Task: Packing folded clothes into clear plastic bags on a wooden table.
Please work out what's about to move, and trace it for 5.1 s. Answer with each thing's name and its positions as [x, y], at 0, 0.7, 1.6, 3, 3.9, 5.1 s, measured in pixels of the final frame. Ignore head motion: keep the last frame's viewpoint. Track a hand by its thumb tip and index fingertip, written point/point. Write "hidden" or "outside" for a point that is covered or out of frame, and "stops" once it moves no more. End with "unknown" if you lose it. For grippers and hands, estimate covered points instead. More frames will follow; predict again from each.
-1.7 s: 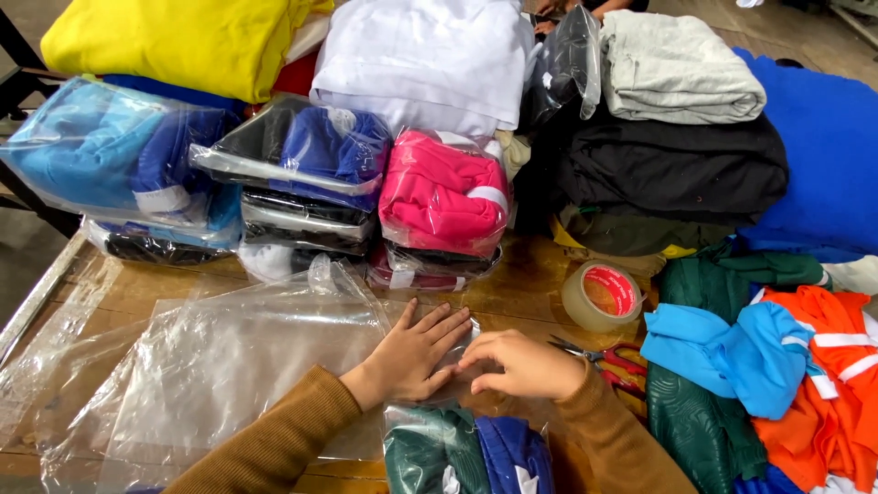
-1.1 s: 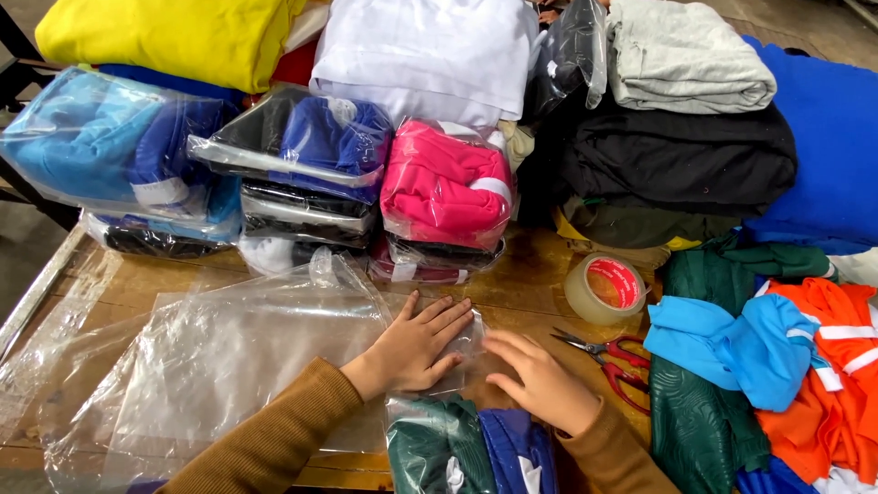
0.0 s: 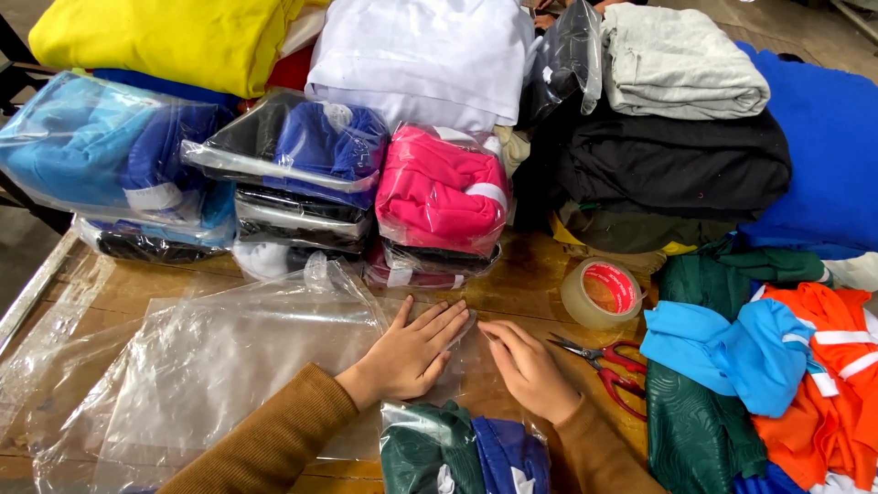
left hand: [452, 353]/[469, 312] [449, 346]/[467, 305] [437, 330]/[456, 290] [418, 318]/[444, 288] [431, 362]/[463, 310] [441, 366]/[469, 327]
right hand: [493, 344]/[478, 324] [494, 346]/[486, 329] [483, 351]/[479, 320] [457, 392]/[452, 333] [442, 400]/[454, 337] [491, 376]/[474, 364]

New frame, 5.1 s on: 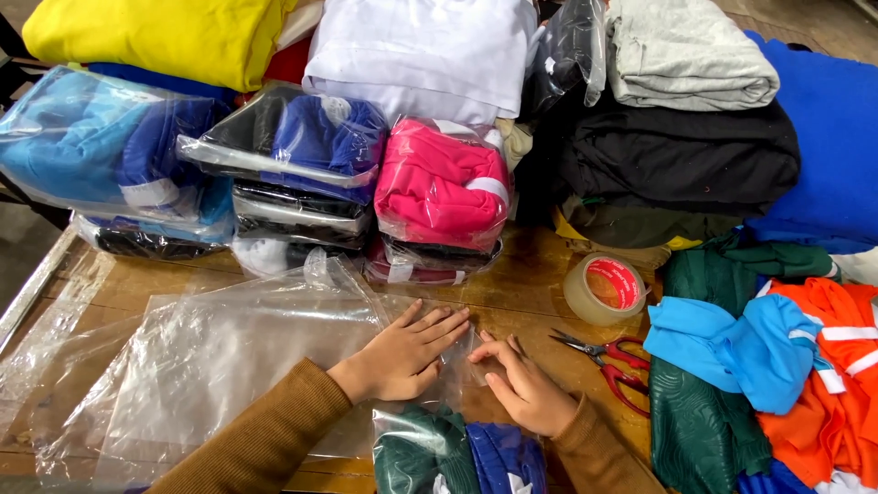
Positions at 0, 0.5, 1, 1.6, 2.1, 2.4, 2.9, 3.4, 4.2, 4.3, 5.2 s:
clear plastic bag of green and blue clothes: [457, 434] [458, 432] [457, 434] [456, 436] [456, 434] [459, 434] [457, 436] [454, 431] [463, 400] [462, 395] [457, 411]
left hand: [441, 364]/[469, 324] [445, 367]/[467, 323] [445, 370]/[466, 324] [448, 373]/[468, 325] [447, 371]/[468, 325] [452, 381]/[469, 324] [452, 378]/[463, 323] [454, 392]/[465, 305] [453, 315]/[440, 301] [451, 319]/[440, 298] [431, 344]/[424, 303]
right hand: [491, 374]/[474, 362] [492, 369]/[477, 351] [488, 364]/[475, 348] [484, 375]/[458, 368] [472, 391]/[457, 394] [478, 391]/[456, 400] [498, 345]/[471, 345] [483, 355]/[487, 340] [494, 315]/[493, 290] [493, 316]/[488, 300] [489, 339]/[488, 327]

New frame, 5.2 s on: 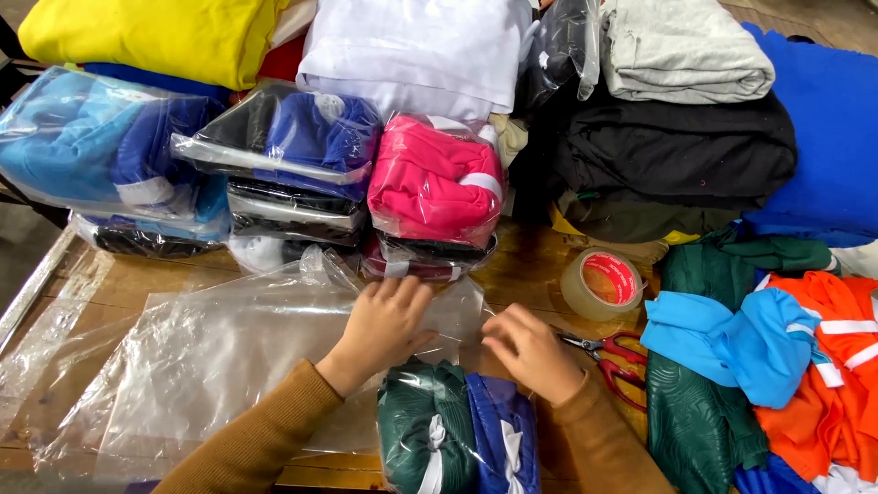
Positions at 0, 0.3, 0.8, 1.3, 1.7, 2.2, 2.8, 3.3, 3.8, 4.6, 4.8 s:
left hand: [431, 342]/[423, 301] [443, 339]/[447, 324] [448, 336]/[448, 335] [453, 334]/[445, 334] [441, 337]/[475, 332] [447, 335]/[459, 332] [448, 333]/[443, 325] [443, 324]/[442, 318] [454, 355]/[449, 272] [440, 339]/[467, 325] [446, 343]/[466, 335]
right hand: [488, 337]/[488, 325] [484, 334]/[474, 331] [481, 339]/[465, 334] [482, 346]/[464, 340] [483, 352]/[462, 350] [478, 352]/[458, 338] [480, 353]/[456, 325] [477, 352]/[458, 323] [481, 355]/[468, 336] [472, 335]/[468, 317] [481, 331]/[468, 320]

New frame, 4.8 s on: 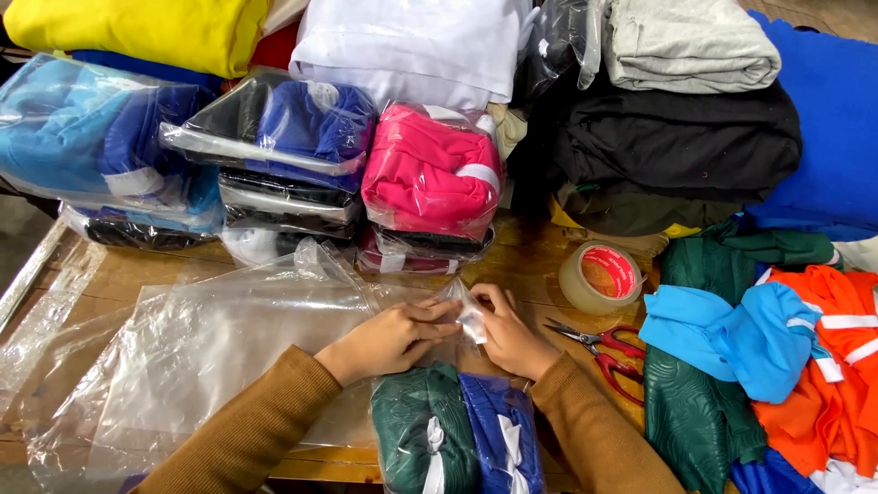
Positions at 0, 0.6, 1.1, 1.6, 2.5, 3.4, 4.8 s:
left hand: [441, 338]/[461, 329] [440, 341]/[457, 313] [427, 343]/[425, 280] [435, 351]/[423, 281] [436, 359]/[431, 294] [414, 310]/[401, 278] [410, 306]/[412, 292]
right hand: [477, 325]/[464, 314] [479, 332]/[464, 324] [479, 320]/[464, 293] [475, 341]/[461, 289] [472, 358]/[446, 308] [473, 360]/[445, 313] [474, 370]/[450, 319]

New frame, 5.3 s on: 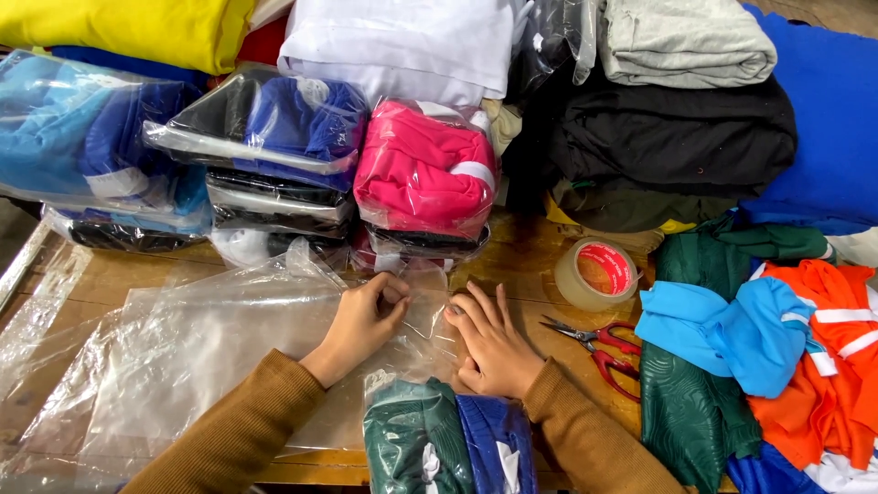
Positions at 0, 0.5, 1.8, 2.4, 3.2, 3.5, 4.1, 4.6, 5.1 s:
left hand: [407, 303]/[407, 293] [410, 306]/[404, 288] [428, 294]/[406, 299] [395, 311]/[386, 303] [435, 349]/[448, 328] [440, 369]/[447, 298] [433, 370]/[450, 294] [430, 365]/[452, 312] [418, 357]/[455, 332]
right hand: [470, 369]/[448, 317] [471, 368]/[450, 316] [469, 368]/[456, 326] [469, 362]/[449, 321] [457, 353]/[458, 312] [450, 350]/[458, 308] [469, 352]/[449, 345] [461, 359]/[436, 350] [455, 366]/[455, 334]

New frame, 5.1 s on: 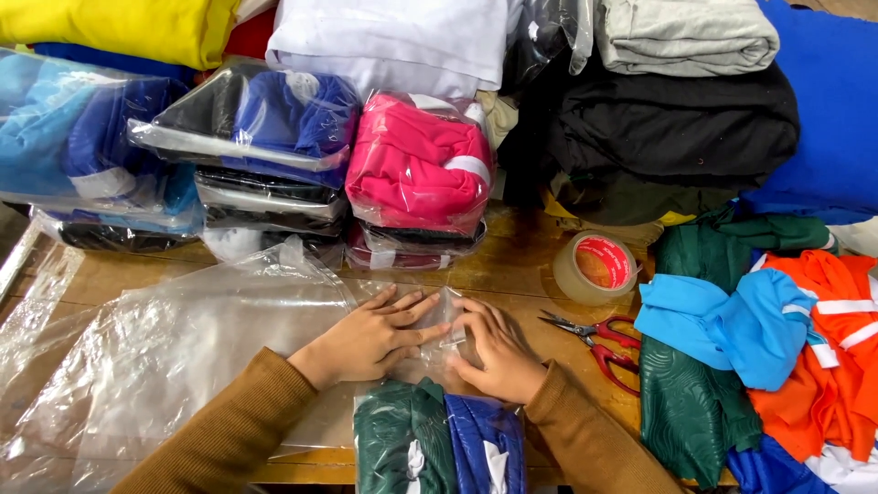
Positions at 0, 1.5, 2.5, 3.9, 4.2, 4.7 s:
left hand: [414, 353]/[451, 327] [409, 338]/[440, 316] [416, 358]/[443, 336] [425, 356]/[440, 335] [423, 353]/[435, 341] [426, 357]/[447, 313]
right hand: [451, 361]/[451, 329] [456, 363]/[459, 327] [456, 372]/[458, 303] [463, 371]/[453, 304] [462, 371]/[453, 302] [467, 351]/[455, 304]

